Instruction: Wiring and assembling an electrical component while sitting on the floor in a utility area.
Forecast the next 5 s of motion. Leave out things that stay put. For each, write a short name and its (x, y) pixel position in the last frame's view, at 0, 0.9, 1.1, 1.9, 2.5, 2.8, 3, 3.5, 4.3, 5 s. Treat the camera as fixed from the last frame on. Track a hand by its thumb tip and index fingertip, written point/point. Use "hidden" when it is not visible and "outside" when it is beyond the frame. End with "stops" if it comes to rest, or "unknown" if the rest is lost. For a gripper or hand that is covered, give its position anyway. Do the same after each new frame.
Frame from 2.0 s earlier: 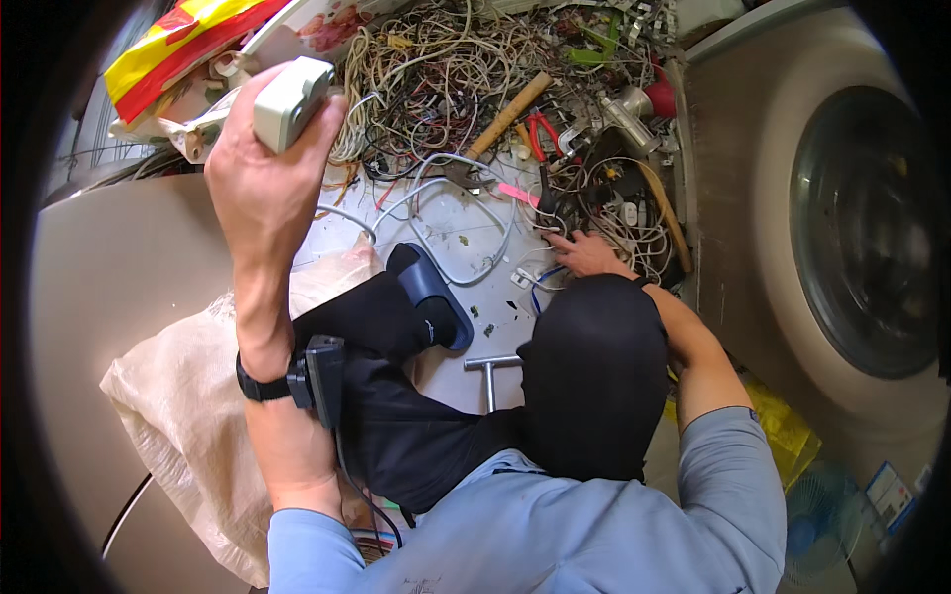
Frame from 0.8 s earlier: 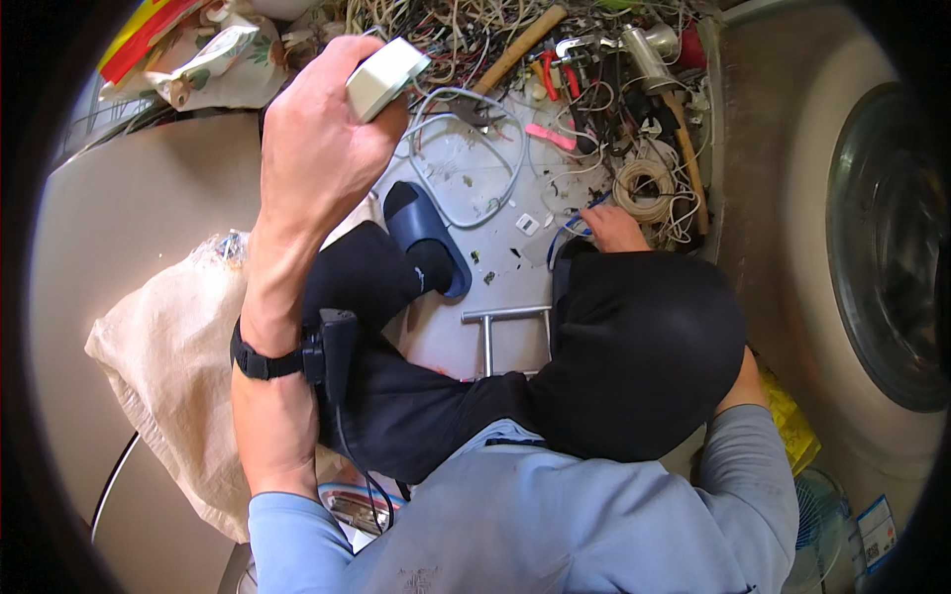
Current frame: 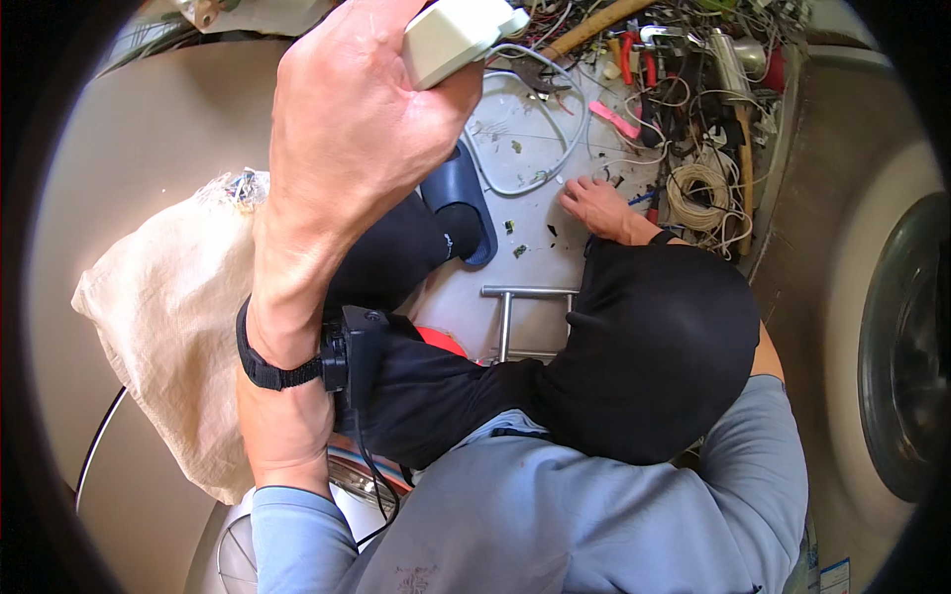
white power socket housing: (458, 39) (453, 21) outside (424, 23) (465, 1) outside outside hidden (174, 70) (235, 51)
small white plastic cover piece: (565, 184) (589, 111) (612, 22) (517, 38) (581, 1) outside (117, 432) hidden hidden hidden
grey power cable with brass contacts: (528, 122) (493, 151) (480, 167) (446, 201) (433, 208) (475, 163) (442, 185) (325, 278) (455, 97) (412, 66)
left hand: (487, 53)/(521, 14) (454, 31)/(446, 1) (487, 17)/outside (493, 37)/(487, 8) outside outside outside unknown
right hand: (578, 212)/(569, 200) (593, 127)/(590, 123) (628, 33)/(617, 26) (557, 69)/outside outside outside (65, 386)/(53, 321) outside (550, 94)/(560, 80) (465, 36)/(465, 34)

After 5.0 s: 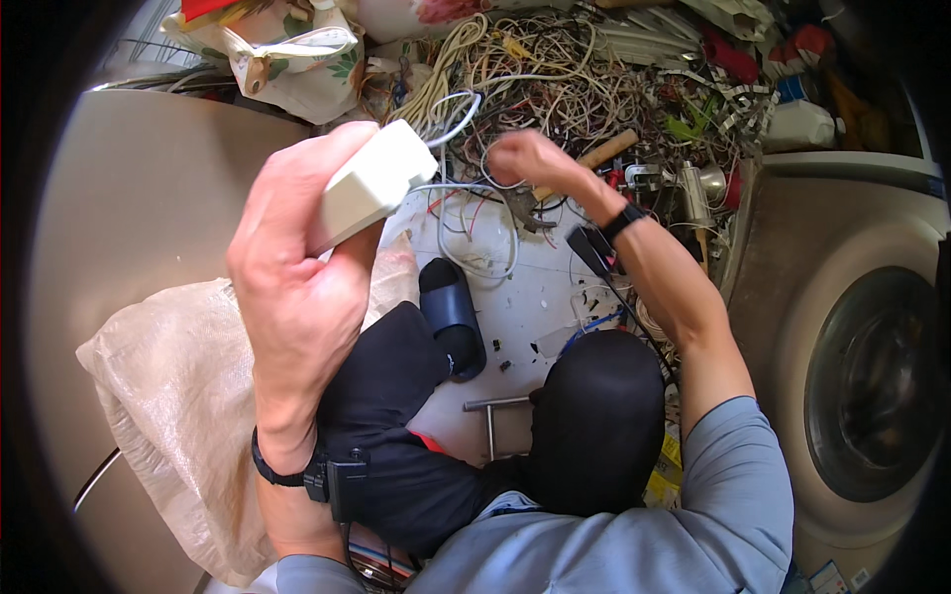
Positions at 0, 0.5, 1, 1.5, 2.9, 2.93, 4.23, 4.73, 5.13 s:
white power socket housing: (371, 184) (420, 168) (487, 165) (571, 244) (576, 240) (580, 242) (570, 249) (572, 238) (567, 245)
wooden-handled claw hammer: (581, 165) (601, 168) (609, 204) (629, 270) (654, 251) (641, 253) (620, 267) (603, 273) (627, 250)
grey power cable with brass contacts: (470, 208) (507, 207) (519, 235) (485, 207) (484, 209) (491, 209) (479, 211) stops
left hand: (364, 211)/(362, 130) (419, 205)/(417, 140) (468, 202)/(467, 155) (567, 264)/(555, 249) (554, 256)/(551, 246) (555, 257)/(551, 247) (551, 260)/(545, 256) (554, 261)/(549, 256) (559, 265)/(552, 263)
right hand: (496, 167)/(494, 162) (576, 181)/(572, 173) (616, 226)/(624, 219) (623, 288)/(628, 286) (634, 277)/(635, 251) (627, 283)/(627, 258) (609, 283)/(613, 273) (609, 297)/(612, 288) (617, 271)/(619, 269)

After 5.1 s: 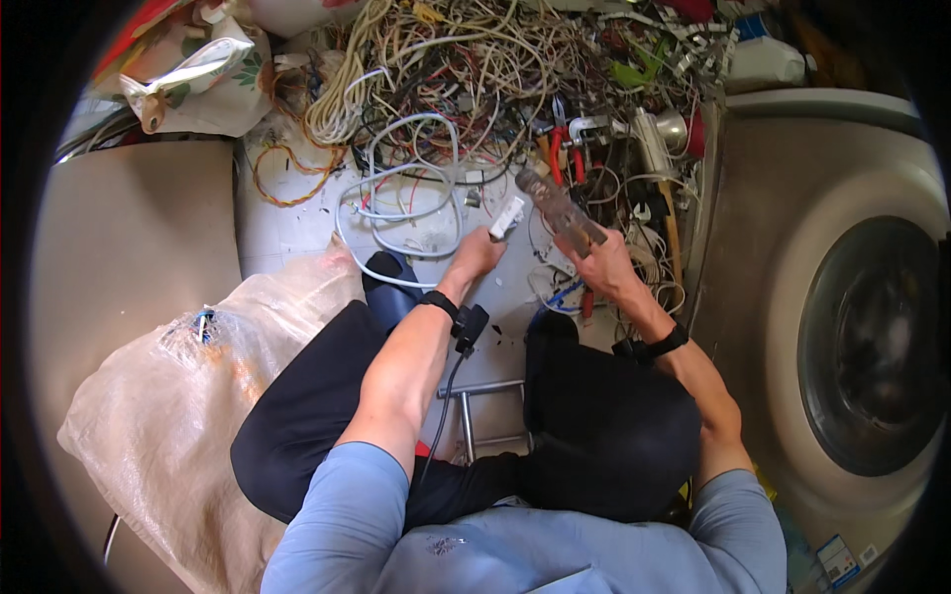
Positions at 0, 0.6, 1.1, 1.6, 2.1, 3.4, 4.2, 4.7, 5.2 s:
white power socket housing: (507, 218) (481, 204) (493, 216) (468, 305) (451, 247) (433, 280) (155, 584) hidden hidden
wooden-handled claw hammer: (565, 218) (531, 291) (537, 302) stops
grey power cable with brass contacts: (403, 199) (403, 186) (403, 200) (370, 305) (432, 374) (477, 362) (401, 359) (419, 388) (412, 310)
small white socket insert block: hidden (484, 203) (500, 216) (508, 301) (528, 286) (597, 277) (470, 285) (477, 317) (500, 309)
left hand: (500, 241)/(493, 240) (485, 234)/(495, 249) (489, 260)/(486, 287) (507, 381)/(494, 382) (450, 240)/(513, 270) (457, 359)/(517, 266) outside/(167, 566) (203, 577)/(149, 540) (485, 351)/(473, 332)
right hand: (560, 242)/(563, 238) (524, 309)/(537, 317) (608, 235)/(586, 204) (512, 317)/(499, 251) (508, 316)/(506, 279) (570, 306)/(549, 256) (464, 307)/(454, 293) (467, 344)/(418, 283) (531, 338)/(464, 256)

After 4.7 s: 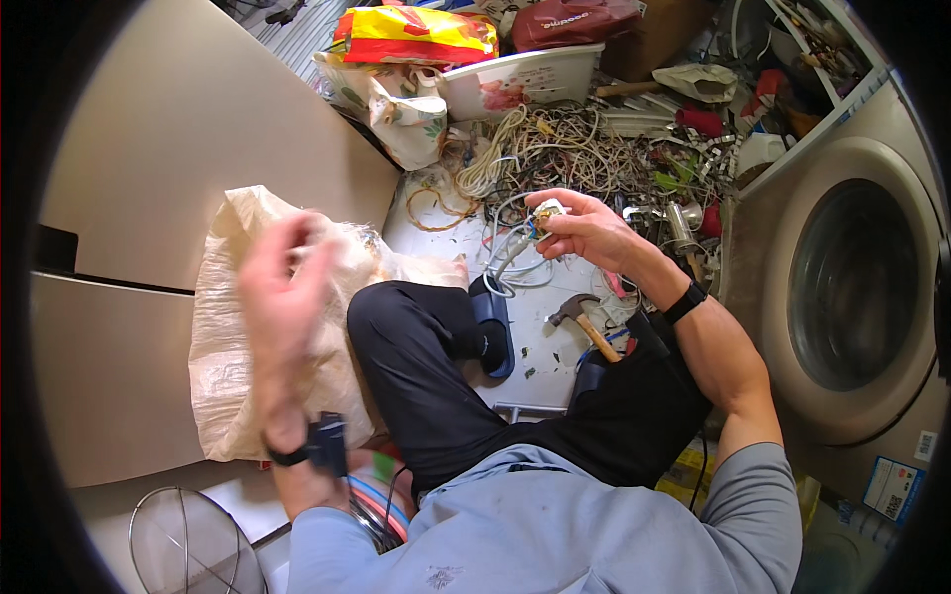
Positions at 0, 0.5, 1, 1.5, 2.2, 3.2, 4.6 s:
grey power cable with brass contacts: (513, 255) (523, 206) (524, 199) (525, 216) stops
small white socket insert block: (548, 215) (558, 210) (561, 200) (560, 208) (563, 213) (563, 214) (566, 221)
left hand: (339, 248)/(318, 219) (550, 228)/(545, 235) (546, 214)/(543, 228) (543, 223)/(550, 233) (553, 228)/(555, 246) (532, 216)/(544, 221) (531, 212)/(547, 210)
right hand: (543, 218)/(527, 202) (568, 212)/(547, 196) (570, 202)/(553, 192) (574, 206)/(547, 196) (563, 226)/(547, 205) (564, 227)/(549, 200) (565, 234)/(564, 202)

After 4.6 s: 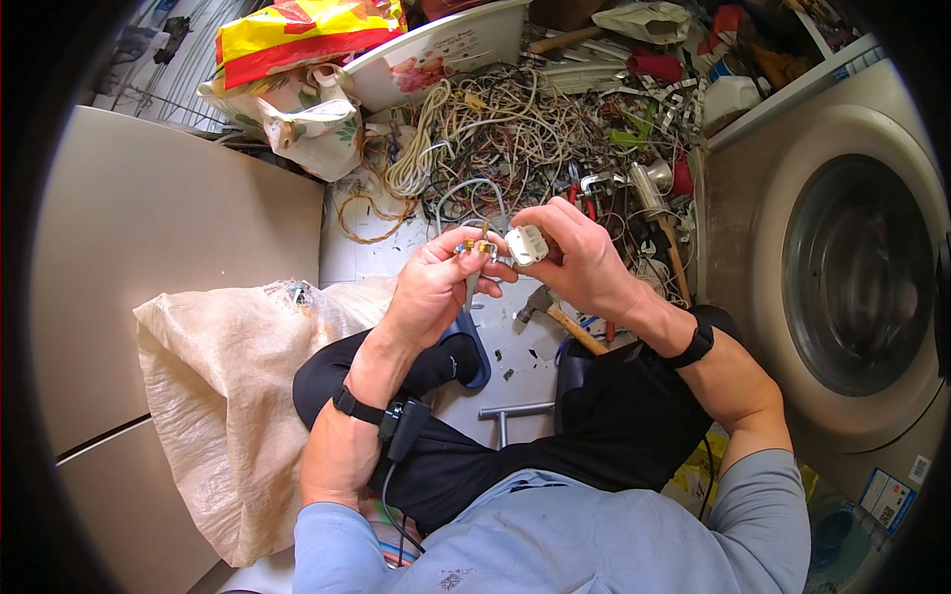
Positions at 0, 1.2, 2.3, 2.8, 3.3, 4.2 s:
small white socket insert block: (526, 245) (529, 246) (552, 237) (545, 239) (544, 237) (528, 246)
right hand: (526, 259)/(520, 223) (517, 268)/(514, 225) (555, 203)/(509, 216) (561, 246)/(507, 212) (562, 221)/(508, 207) (508, 271)/(513, 235)

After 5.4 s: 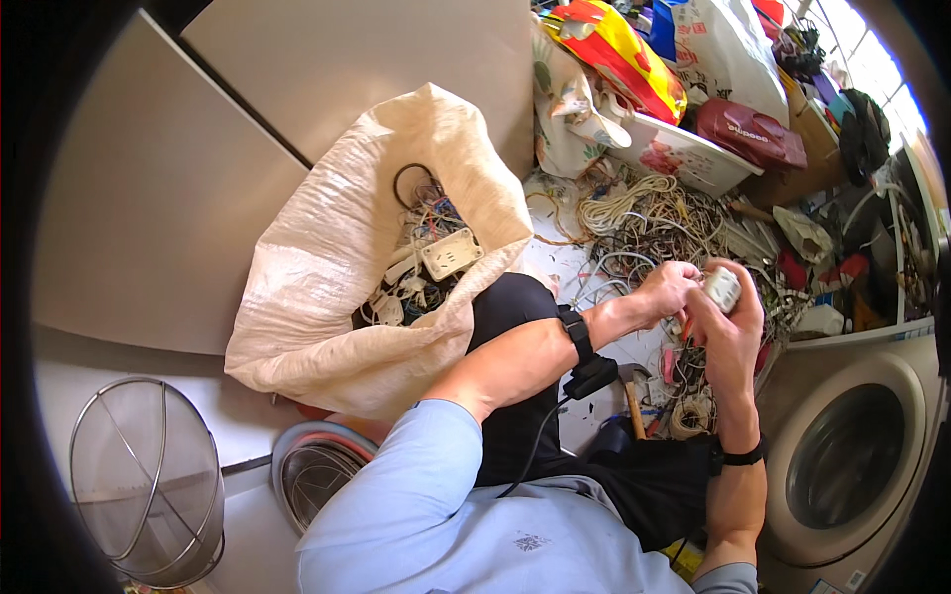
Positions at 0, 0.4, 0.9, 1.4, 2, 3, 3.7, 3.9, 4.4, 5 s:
grey power cable with brass contacts: (615, 273) (626, 273) (659, 264) (686, 312) stops
left hand: (704, 282)/(707, 286) (724, 294)/(729, 289) (709, 294)/(715, 294) (708, 303)/(711, 311) (703, 301)/(709, 304) (700, 316)/(703, 325) (700, 317)/(704, 320) (701, 320)/(704, 322) (704, 313)/(701, 318) (699, 310)/(699, 315)
right hand: (695, 290)/(704, 267) (658, 250)/(654, 198) (713, 310)/(721, 285) (728, 310)/(721, 306) (724, 323)/(720, 313) (709, 323)/(702, 315) (714, 325)/(713, 313) (710, 327)/(711, 315) (715, 326)/(712, 307) (717, 322)/(713, 317)

